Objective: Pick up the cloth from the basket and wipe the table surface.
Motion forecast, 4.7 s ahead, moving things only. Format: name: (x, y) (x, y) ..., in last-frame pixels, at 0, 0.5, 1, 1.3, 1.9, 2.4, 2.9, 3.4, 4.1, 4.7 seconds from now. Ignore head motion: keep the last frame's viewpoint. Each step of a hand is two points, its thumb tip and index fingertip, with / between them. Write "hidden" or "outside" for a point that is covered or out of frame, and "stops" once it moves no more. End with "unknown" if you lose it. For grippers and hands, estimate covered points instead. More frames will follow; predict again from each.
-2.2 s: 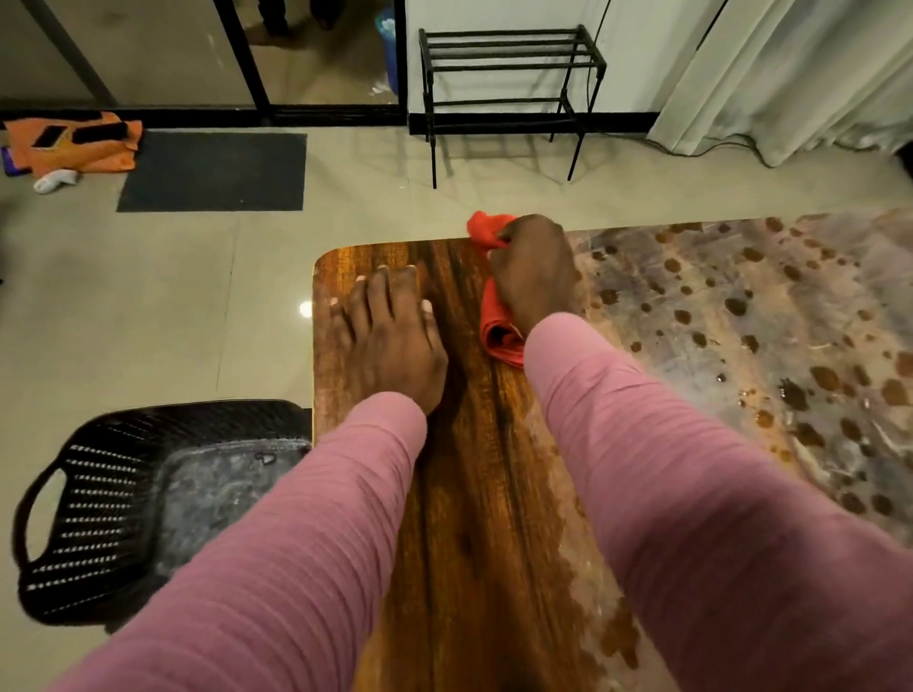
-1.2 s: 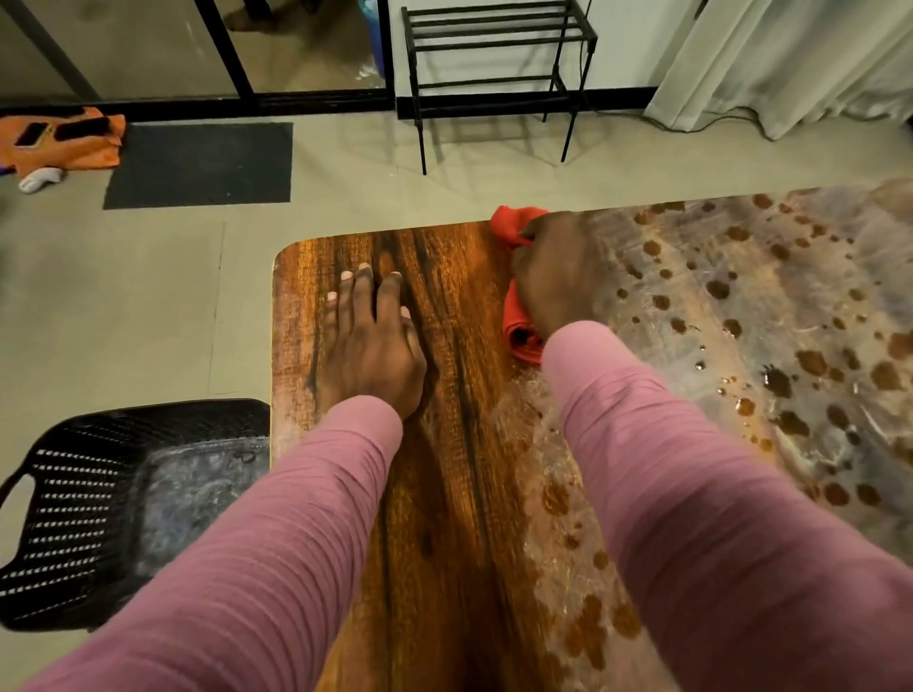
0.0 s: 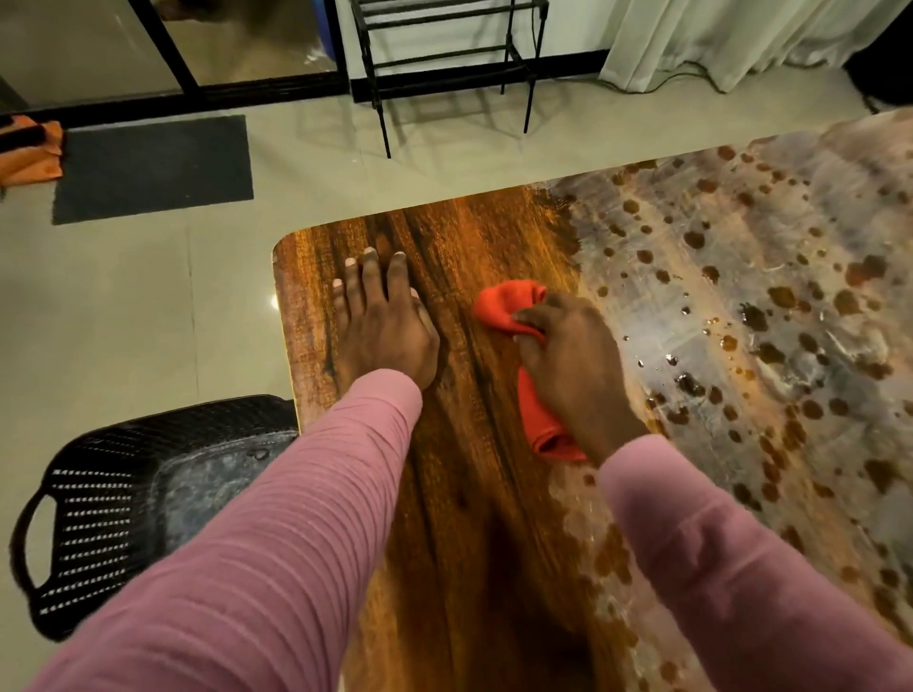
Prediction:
red cloth: (525, 345) (565, 371) (586, 397) (541, 434) (616, 465) (656, 494) (650, 565) (651, 619) outside outside
left hand: (407, 292)/(390, 253) (423, 290)/(394, 255) (423, 291)/(394, 257) (431, 308)/(422, 269) (476, 474)/(463, 412) (470, 465)/(460, 407) (477, 473)/(469, 411) (522, 559)/(519, 479) (531, 647)/(529, 566) (559, 644)/(541, 566)
right hand: (525, 330)/(520, 302) (568, 355)/(563, 328) (592, 379)/(590, 355) (544, 418)/(538, 389) (624, 448)/(617, 420) (671, 483)/(659, 452) (659, 563)/(647, 525) (661, 619)/(648, 573) outside outside

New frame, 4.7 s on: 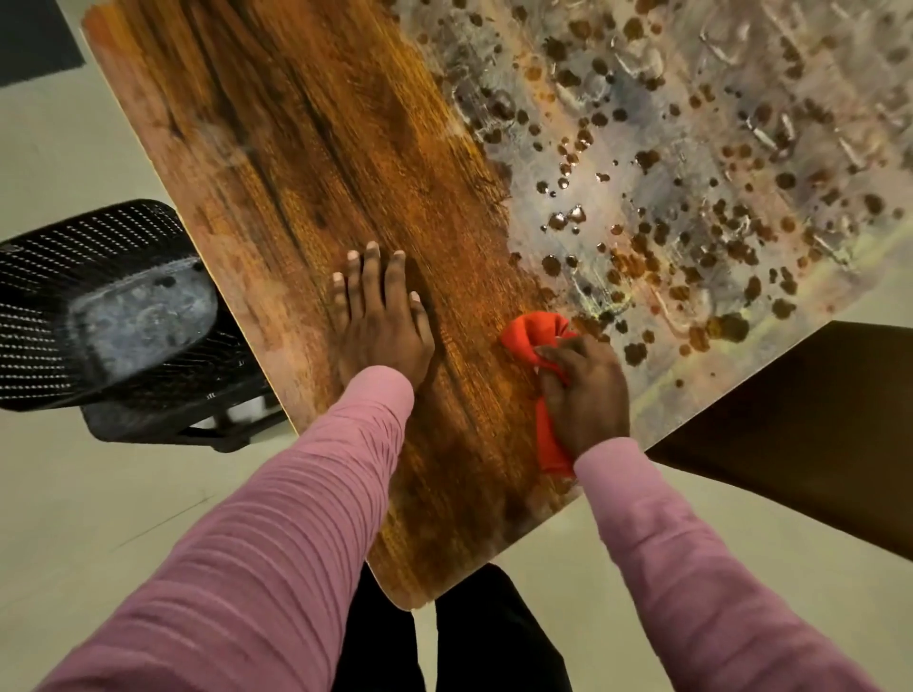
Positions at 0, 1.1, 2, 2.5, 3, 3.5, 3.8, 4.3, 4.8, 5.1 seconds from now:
red cloth: (542, 374) (516, 518) (603, 460) (655, 423) (673, 405) (654, 379) (581, 424) (582, 384) (564, 347) (614, 294)
left hand: (407, 297)/(390, 253) (456, 344)/(441, 300) (468, 348)/(451, 303) (475, 330)/(457, 291) (496, 311)/(472, 276) (497, 312)/(471, 275) (498, 312)/(472, 275) (495, 316)/(472, 277) (499, 318)/(480, 279) (499, 317)/(482, 278)
right hand: (547, 367)/(542, 347) (517, 536)/(505, 508) (607, 457)/(599, 429) (662, 419)/(655, 395) (678, 397)/(674, 375) (661, 372)/(656, 350) (590, 432)/(580, 416) (590, 384)/(573, 370) (574, 344)/(560, 333) (620, 274)/(624, 252)

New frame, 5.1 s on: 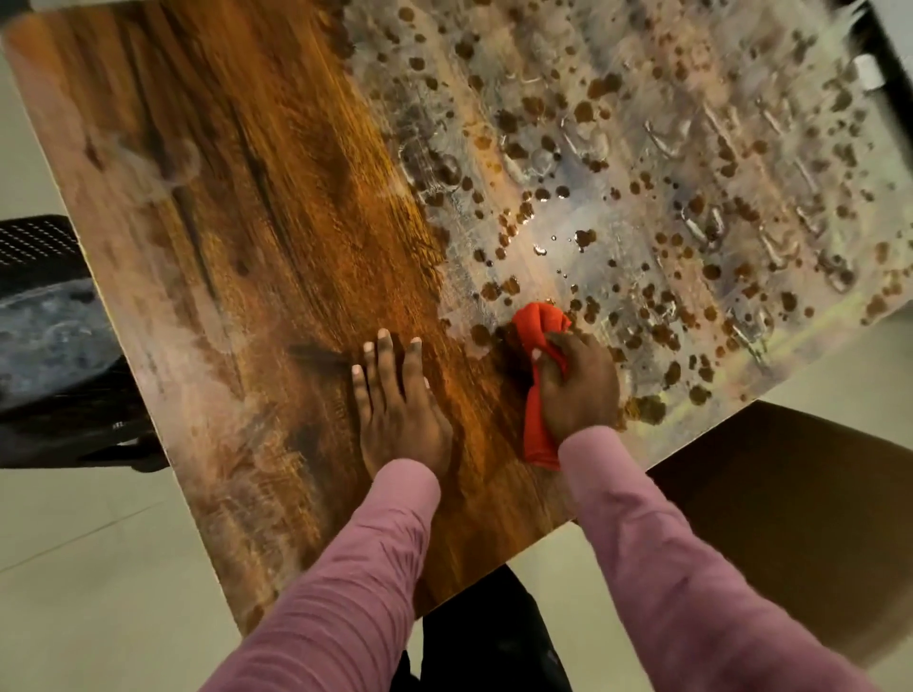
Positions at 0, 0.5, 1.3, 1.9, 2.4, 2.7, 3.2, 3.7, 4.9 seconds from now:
red cloth: (538, 368) (527, 336) (435, 345) (472, 263) (467, 224) (439, 218) (388, 208) (383, 169) (407, 76)
left hand: (418, 383)/(407, 340) (369, 276)/(358, 231) (372, 247)/(354, 197) (369, 242)/(355, 196) (369, 238)/(339, 189) unknown
right hand: (543, 350)/(551, 327) (528, 339)/(525, 314) (438, 349)/(429, 333) (473, 261)/(468, 242) (473, 220)/(468, 200) unknown

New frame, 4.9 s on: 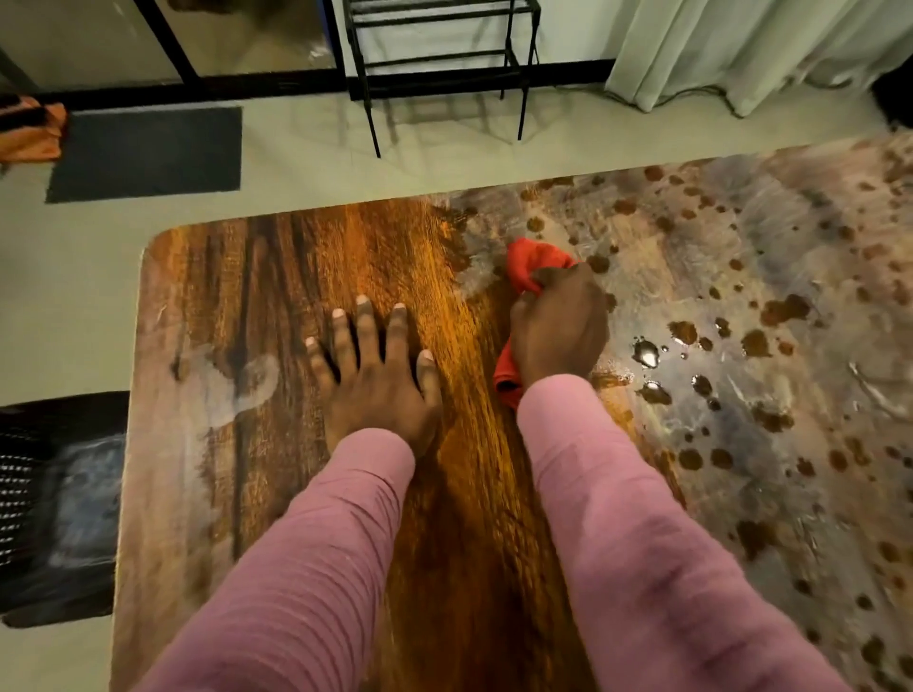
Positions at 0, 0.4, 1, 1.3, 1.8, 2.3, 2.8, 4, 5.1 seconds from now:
red cloth: (525, 297) (522, 272) (459, 221) (472, 214) (500, 218) (561, 221) (604, 208) (580, 299) (620, 399)
left hand: (423, 351)/(391, 303) (425, 353)/(395, 304) (423, 352)/(394, 304) (425, 351)/(395, 302) (423, 352)/(393, 304) (437, 353)/(405, 312) (530, 326)/(513, 286) (532, 329)/(515, 286) (545, 330)/(517, 289)
right hand: (540, 296)/(540, 286) (542, 264)/(537, 254) (466, 217)/(457, 203) (479, 204)/(469, 177) (508, 208)/(512, 187) (572, 210)/(560, 193) (618, 192)/(610, 172) (581, 286)/(575, 263) (630, 397)/(614, 368)

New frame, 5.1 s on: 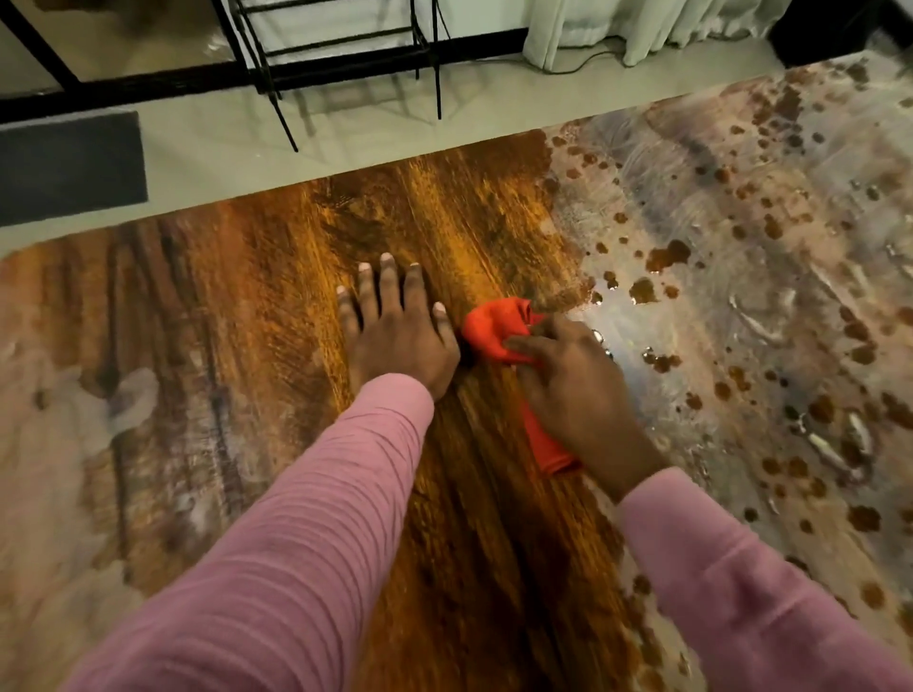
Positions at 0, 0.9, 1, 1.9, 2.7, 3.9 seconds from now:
red cloth: (514, 362) (580, 427) (609, 412) (604, 559) (645, 655) outside
left hand: (435, 305)/(408, 268) (453, 308)/(406, 266) (453, 309)/(406, 268) (511, 490)/(484, 428) (513, 489)/(483, 428) (589, 682)/(559, 581)
right hand: (521, 359)/(504, 333) (592, 429)/(572, 401) (618, 407)/(606, 378) (619, 571)/(591, 537) (659, 672)/(634, 631) outside

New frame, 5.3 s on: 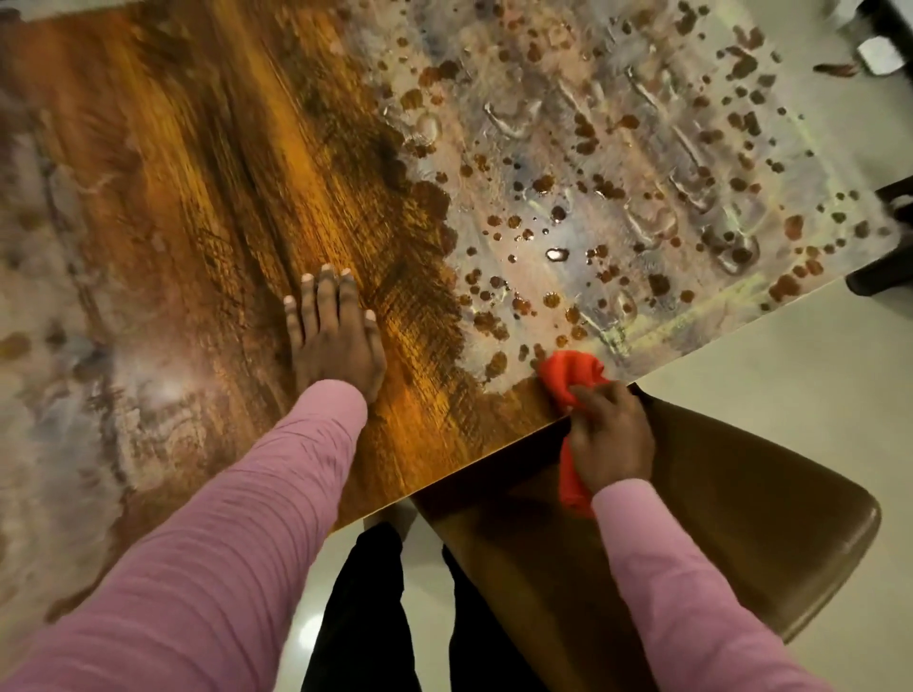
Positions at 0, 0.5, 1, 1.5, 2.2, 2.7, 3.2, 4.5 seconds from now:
red cloth: (572, 408) (564, 365) (536, 352) (519, 326) (460, 296) (438, 265) (419, 243) (462, 162)
left hand: (363, 315)/(339, 276) (395, 305)/(351, 273) (394, 306)/(352, 274) (387, 307)/(352, 276) (395, 308)/(354, 278) (398, 310)/(355, 281) (399, 309)/(354, 282) (333, 170)/(313, 135)
right hand: (575, 410)/(571, 384) (566, 363)/(565, 343) (540, 357)/(536, 334) (523, 328)/(519, 305) (458, 305)/(453, 282) (440, 276)/(434, 255) (426, 248)/(416, 230) (473, 156)/(468, 140)

